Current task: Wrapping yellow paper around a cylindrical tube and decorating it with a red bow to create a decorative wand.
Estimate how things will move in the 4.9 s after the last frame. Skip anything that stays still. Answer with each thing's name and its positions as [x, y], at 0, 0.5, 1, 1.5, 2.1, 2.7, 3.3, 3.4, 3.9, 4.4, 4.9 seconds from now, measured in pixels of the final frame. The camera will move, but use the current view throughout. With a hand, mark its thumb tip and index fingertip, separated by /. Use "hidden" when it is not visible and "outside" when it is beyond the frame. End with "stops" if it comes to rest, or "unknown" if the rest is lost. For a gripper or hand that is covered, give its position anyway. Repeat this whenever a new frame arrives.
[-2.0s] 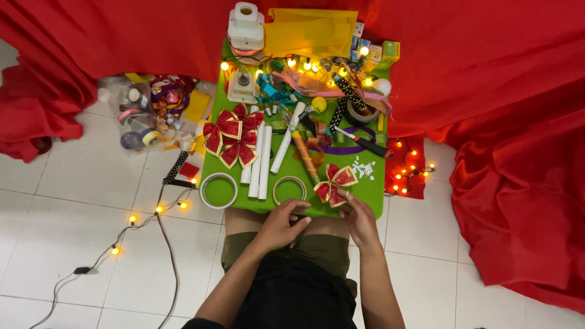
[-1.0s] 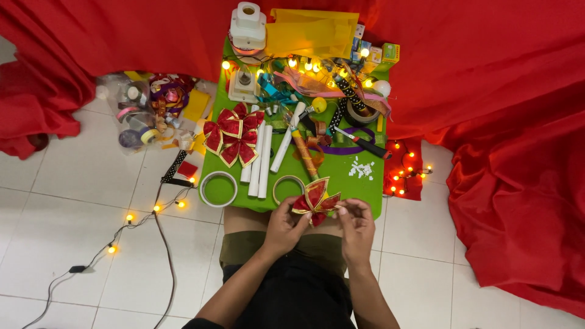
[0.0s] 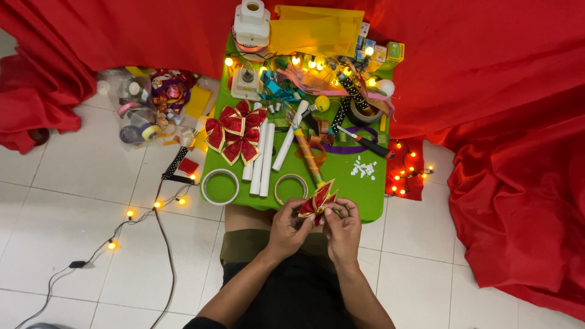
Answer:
red bow with gold trim: [317, 204] [317, 203] [316, 201] [319, 202] [328, 200] [365, 183] [372, 179] [372, 178] [376, 173] [351, 174] [339, 184]
yellow and orange wrapped tube with bulb tip: [308, 154] [308, 154] [308, 154] [308, 154] [308, 154] [308, 154] [314, 156] [314, 157] [320, 184] [324, 210] [321, 214]
left hand: [315, 216]/[311, 203] [314, 215]/[311, 202] [313, 214]/[310, 203] [315, 215]/[312, 203] [316, 215]/[313, 200] [307, 176]/[304, 166] [314, 151]/[297, 142] [313, 152]/[298, 143] [316, 177]/[308, 159] [319, 199]/[324, 187] [320, 196]/[326, 186]
right hand: [327, 209]/[338, 200] [325, 211]/[335, 200] [324, 212]/[332, 201] [330, 216]/[333, 204] [343, 208]/[341, 201] [386, 209]/[377, 195] [385, 212]/[380, 192] [384, 213]/[380, 191] [383, 213]/[384, 188] [341, 219]/[353, 191] [325, 222]/[340, 198]

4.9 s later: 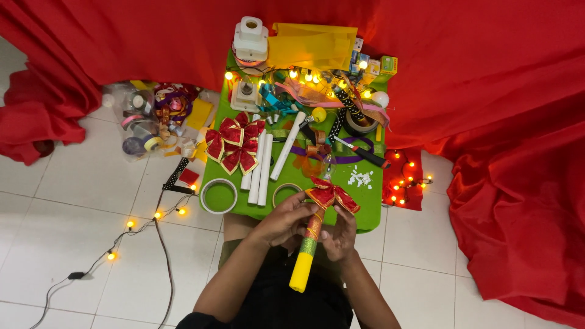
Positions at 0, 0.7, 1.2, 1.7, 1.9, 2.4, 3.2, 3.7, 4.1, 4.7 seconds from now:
red bow with gold trim: [333, 195] [331, 199] [327, 195] [329, 195] [328, 197] [341, 203] [339, 194] [340, 195] [342, 200] [336, 198]
yellow and orange wrapped tube with bulb tip: [314, 224] [316, 226] [313, 220] [314, 221] [316, 222] [321, 208] [323, 200] [324, 200] [323, 199] [320, 197]
left hand: [315, 206]/[321, 197] [312, 208]/[322, 205] [310, 204]/[318, 195] [315, 208]/[317, 194] [317, 211]/[316, 192] [326, 215]/[313, 188] [324, 214]/[315, 188] stops
right hand: [320, 233]/[335, 209] [319, 241]/[336, 217] [316, 237]/[329, 205] [330, 232]/[329, 209] [333, 228]/[330, 205] [336, 236]/[336, 204] [335, 227]/[337, 196] [335, 210]/[338, 198] [331, 216]/[336, 203] [314, 240]/[326, 202]

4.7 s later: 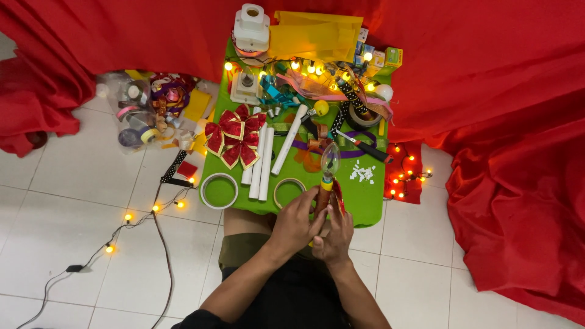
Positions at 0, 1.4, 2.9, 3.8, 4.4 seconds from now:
red bow with gold trim: [338, 196] [328, 203] [336, 220] [328, 228] [322, 231]
yellow and orange wrapped tube with bulb tip: [324, 198] [315, 198] [321, 212] [312, 220] [316, 218]
left hand: [325, 209]/[317, 186] [319, 199]/[310, 190] [327, 220]/[318, 202] [325, 222]/[321, 212] [319, 224]/[315, 216]
right hand: [315, 240]/[329, 201] [295, 249]/[314, 226] [316, 230]/[315, 226] [317, 226]/[322, 211] [316, 225]/[330, 214]

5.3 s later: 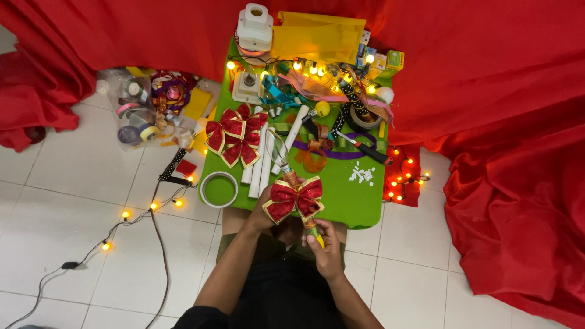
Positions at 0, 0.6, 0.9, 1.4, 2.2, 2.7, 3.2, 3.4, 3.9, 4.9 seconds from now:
red bow with gold trim: [295, 197] [296, 196] [299, 194] [304, 196] [303, 203] [303, 205] [302, 202] [307, 198] [327, 185] [237, 127]
yellow and orange wrapped tube with bulb tip: [298, 195] [296, 197] [303, 193] [319, 191] [317, 194] [315, 193] [314, 192] [316, 187] [321, 182] [239, 120]
left hand: [298, 206]/[302, 182] [296, 205]/[297, 189] [289, 196]/[297, 181] [302, 220]/[288, 190] [301, 218]/[299, 194] [294, 204]/[295, 189] [295, 204]/[295, 189] [288, 201]/[291, 188] [299, 208]/[302, 190] [254, 159]/[247, 143]
right hand: [309, 238]/[312, 221] [303, 241]/[300, 221] [307, 239]/[308, 218] [313, 232]/[326, 214] [315, 230]/[327, 214] [317, 229]/[329, 214] [315, 229]/[327, 212] [316, 230]/[324, 211] [321, 228]/[321, 207] [324, 193]/[328, 182]

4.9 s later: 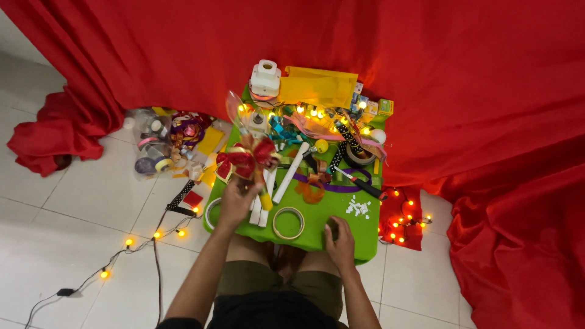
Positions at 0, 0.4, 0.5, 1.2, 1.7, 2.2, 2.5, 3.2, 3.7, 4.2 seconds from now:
red bow with gold trim: [249, 159] [277, 117] [287, 118] [303, 105] [307, 104] [305, 103] [305, 103] [286, 97] [283, 146] [289, 146]
yellow and orange wrapped tube with bulb tip: [250, 154] [275, 116] [286, 115] [301, 105] [304, 108] [303, 107] [302, 107] [286, 93] [273, 144] [280, 145]
left hand: [261, 188]/[256, 174] [277, 146]/[274, 138] [285, 143]/[283, 132] [296, 131]/[294, 125] [298, 131]/[294, 128] [296, 131]/[292, 129] [296, 130]/[291, 130] [273, 123]/[273, 114] [264, 148]/[267, 143] [268, 149]/[262, 145]

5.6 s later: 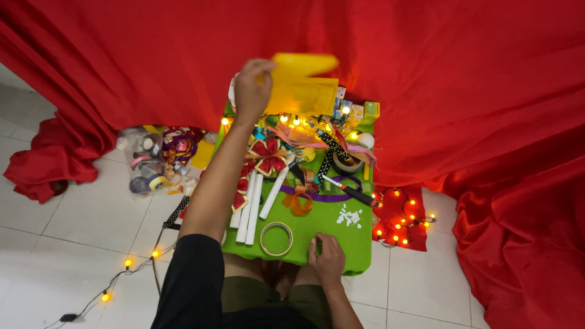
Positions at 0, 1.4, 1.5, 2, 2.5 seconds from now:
strip of yellow paper: [302, 66] [323, 250] [323, 251] [331, 253] [339, 253]
left hand: [266, 73]/[271, 67] [297, 278]/[303, 275] [294, 275]/[302, 271] [289, 263]/[290, 265] [283, 259]/[290, 254]
right hand: [315, 240]/[318, 234] [344, 259]/[351, 245] [349, 256]/[356, 244] [377, 257]/[374, 250] [381, 260]/[377, 254]

